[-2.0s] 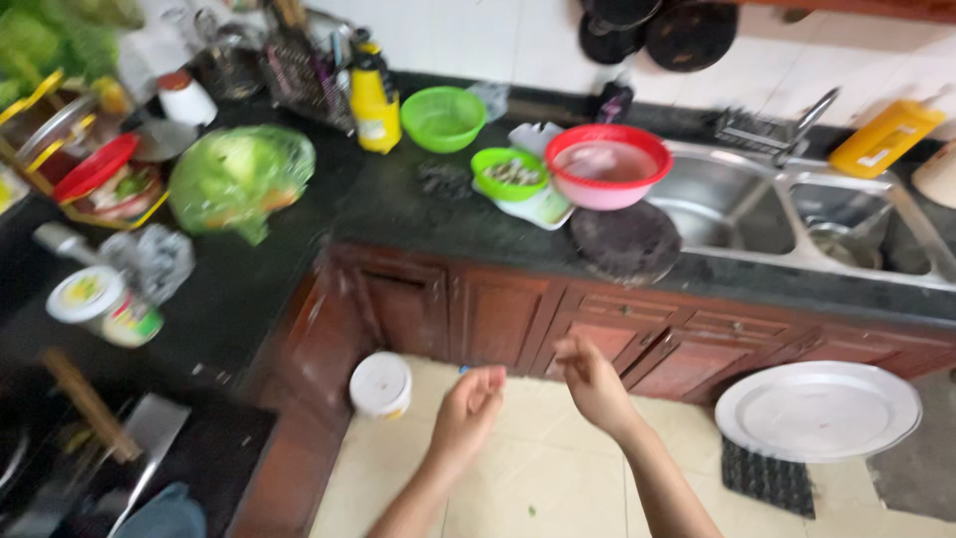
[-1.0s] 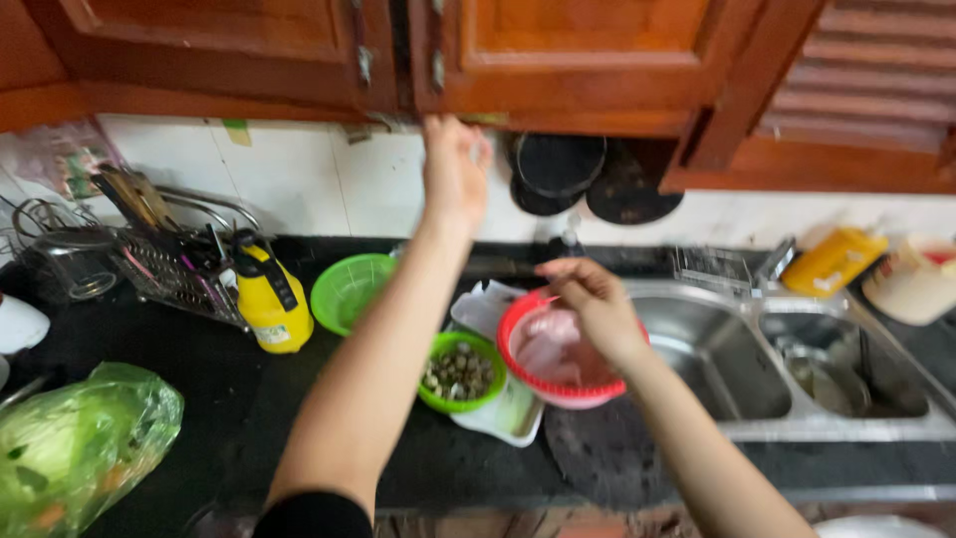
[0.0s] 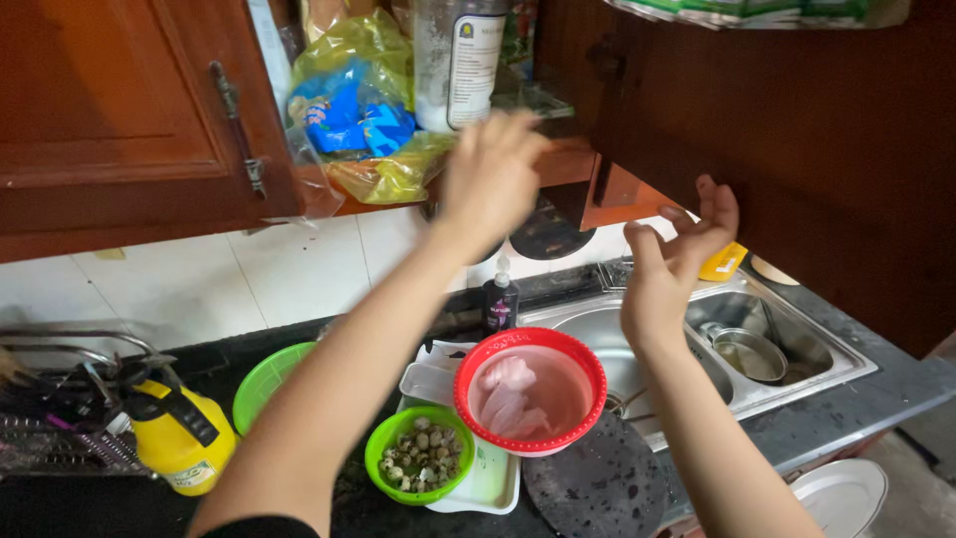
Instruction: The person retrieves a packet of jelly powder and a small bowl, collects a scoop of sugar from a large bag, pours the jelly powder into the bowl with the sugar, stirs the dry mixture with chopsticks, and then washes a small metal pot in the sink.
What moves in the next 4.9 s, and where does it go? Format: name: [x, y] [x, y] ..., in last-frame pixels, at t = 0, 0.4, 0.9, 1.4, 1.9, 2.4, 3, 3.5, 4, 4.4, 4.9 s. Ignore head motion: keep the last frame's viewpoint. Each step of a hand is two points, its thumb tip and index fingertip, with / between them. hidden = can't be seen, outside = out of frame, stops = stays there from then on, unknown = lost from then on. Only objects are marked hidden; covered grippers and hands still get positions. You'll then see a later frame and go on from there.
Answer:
colorful jelly powder packet: [526, 67] [539, 52] [551, 47] [507, 217] [348, 354] outside outside outside outside hidden hidden
paneled wooden cabinet door: [807, 149] [810, 165] [810, 165] [810, 165] [810, 165] [657, 341] hidden hidden hidden hidden [535, 273]
left hand: [522, 172]/[540, 147] [499, 126]/[483, 106] [519, 130]/[479, 78] [491, 260]/[488, 249] [376, 373]/[377, 368] outside/[252, 527] outside outside outside outside [824, 405]/[827, 391]
right hand: [635, 232]/[715, 187] [523, 122]/[534, 93] [551, 116]/[571, 47] [564, 222]/[563, 172] [573, 333]/[599, 299] [617, 466]/[673, 466] outside outside outside outside outside

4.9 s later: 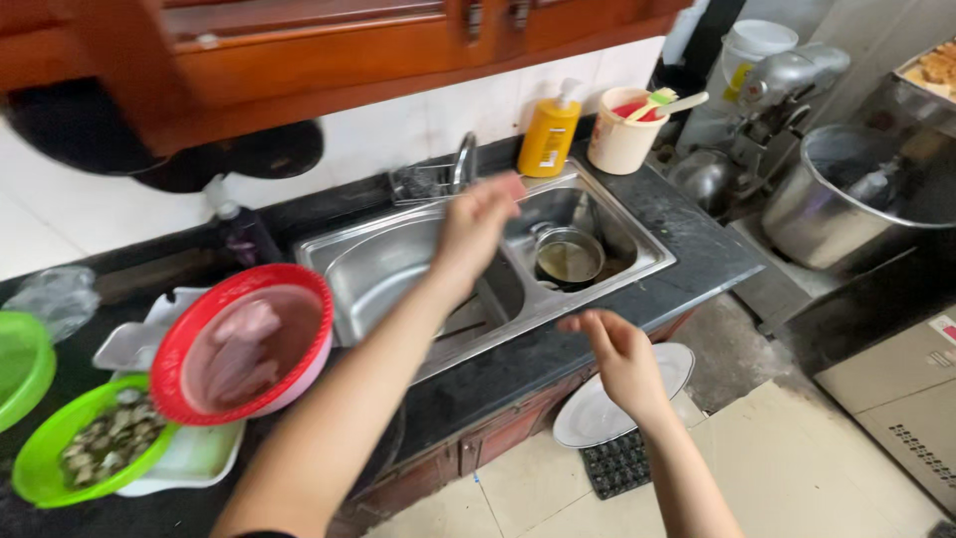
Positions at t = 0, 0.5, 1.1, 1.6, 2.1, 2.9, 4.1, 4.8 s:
louvered wooden cabinet door: [306, 45] outside outside outside stops
louvered wooden cabinet door: [583, 21] [583, 21] [583, 21] [583, 21] outside outside stops
left hand: [507, 199]/[519, 186] [455, 88]/[448, 81] [176, 361]/[212, 310] [23, 398]/[58, 329] [402, 58]/[406, 43] outside outside outside
right hand: [585, 322]/[568, 332] [606, 241]/[596, 231] [435, 197]/[420, 195] [419, 102]/[405, 92] [615, 97]/[622, 107] [757, 7]/[836, 29] outside outside

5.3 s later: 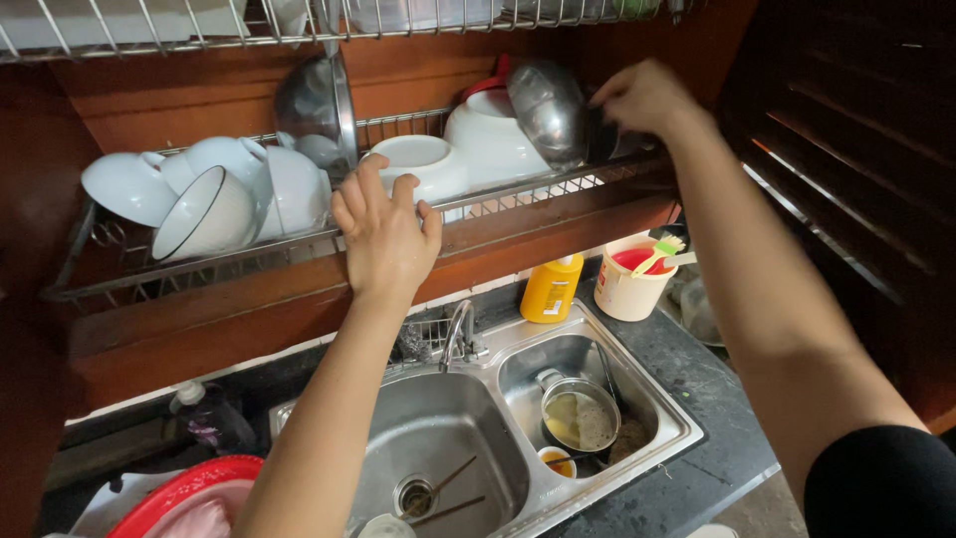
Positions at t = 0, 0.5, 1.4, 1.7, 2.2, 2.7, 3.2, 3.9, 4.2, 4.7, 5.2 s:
small stainless steel bowl: hidden hidden hidden hidden hidden hidden hidden [497, 152] [497, 152] [483, 148] [473, 137]
white ceramic bowl: [417, 170] [417, 170] [418, 172] [404, 134] [406, 156] [410, 164] stops
stack of white ceramic bowls: [493, 138] [493, 138] [493, 138] [493, 138] [493, 138] [473, 152] [473, 101] [471, 101] [482, 90] [496, 87] [511, 86]
rounded steel mixing bowl: [550, 111] [545, 115] [555, 152] stops
left hand: [422, 208]/[410, 187] [424, 204]/[410, 187] [412, 207]/[392, 172] [412, 206]/[390, 171] [412, 211]/[387, 177] [410, 212]/[393, 191] [412, 210]/[391, 193] [408, 211]/[388, 195] [426, 192]/[429, 182] [475, 162]/[468, 140] [459, 153]/[459, 157]
right hand: [611, 106]/[592, 102] [574, 106]/[577, 100] [462, 192]/[418, 160] [457, 147]/[428, 103] [456, 176]/[431, 143] [482, 176]/[435, 106] [500, 133]/[483, 71] [502, 137]/[482, 71] [502, 122]/[490, 59] [490, 125]/[481, 61] [497, 95]/[497, 61]

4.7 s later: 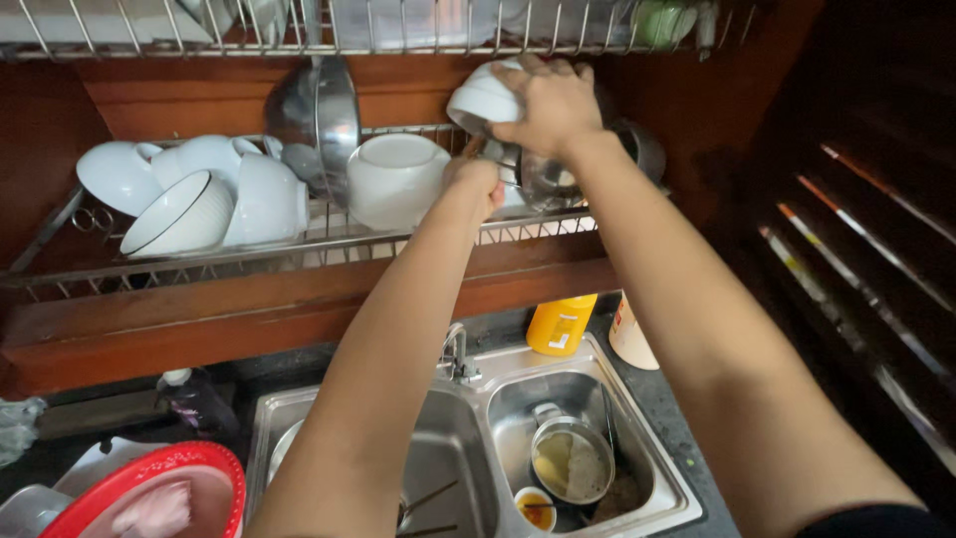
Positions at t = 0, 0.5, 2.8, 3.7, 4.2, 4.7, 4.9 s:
small stainless steel bowl: [500, 158] [490, 147] outside hidden hidden hidden hidden
left hand: [491, 172]/[486, 149] [476, 162]/[475, 166] outside unknown
right hand: [499, 136]/[497, 68] [505, 106]/[512, 69] [378, 374]/[373, 372] outside unknown

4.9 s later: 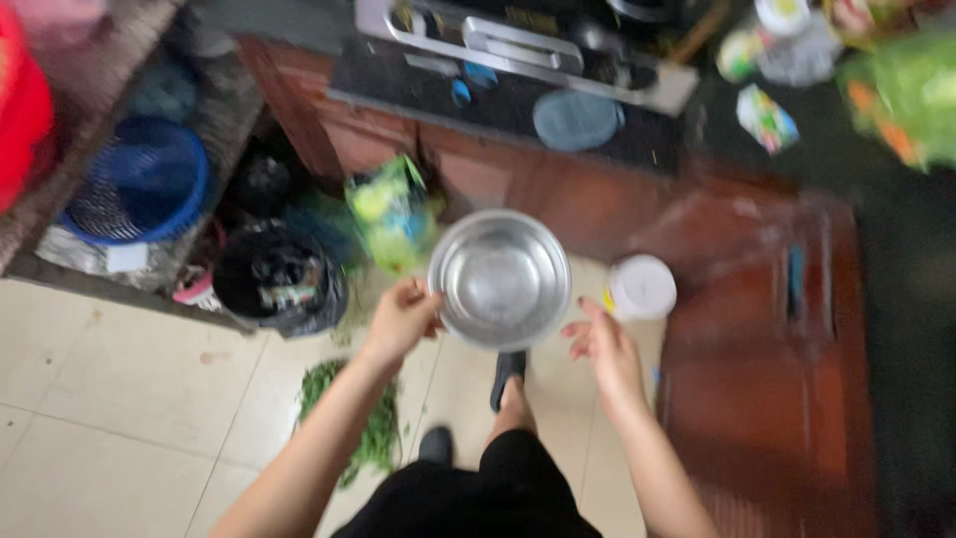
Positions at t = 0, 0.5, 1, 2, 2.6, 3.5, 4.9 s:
small stainless steel bowl: [500, 279] [410, 453] outside outside outside outside outside
left hand: [440, 295]/[437, 298] [343, 470]/[338, 467] outside outside outside outside outside
right hand: [594, 312]/[573, 304] [555, 532]/[546, 505] outside outside outside outside outside

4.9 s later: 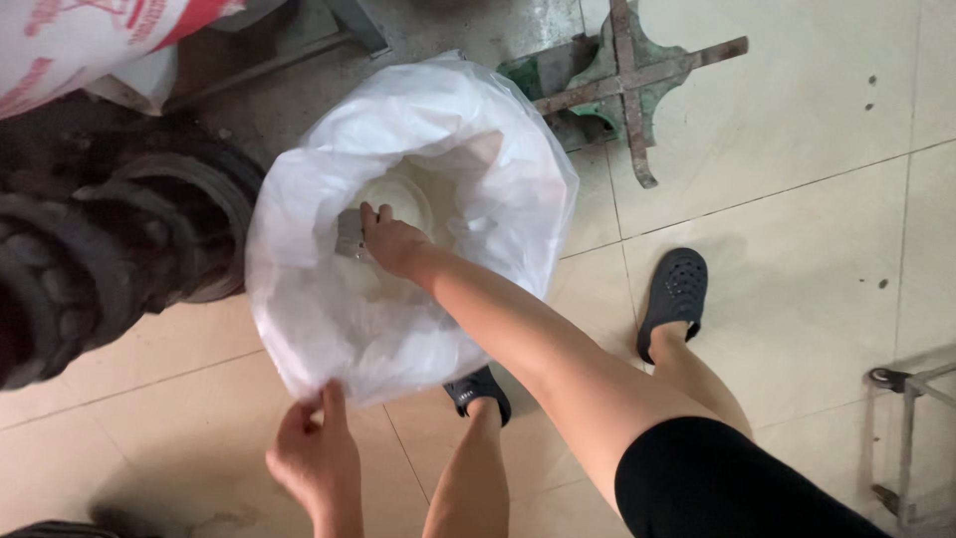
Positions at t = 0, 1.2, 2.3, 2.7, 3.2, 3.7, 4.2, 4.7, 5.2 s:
small stainless steel bowl: [363, 235] [569, 308] [573, 323] [741, 461] outside outside outside outside outside
left hand: [334, 386]/[329, 402] [522, 441]/[456, 405] [501, 473]/[451, 432] [592, 508]/[564, 475] outside outside outside outside outside
right hand: [385, 248]/[377, 203] [599, 342]/[629, 288] [619, 361]/[604, 357] [763, 527]/[744, 515] outside outside outside outside outside

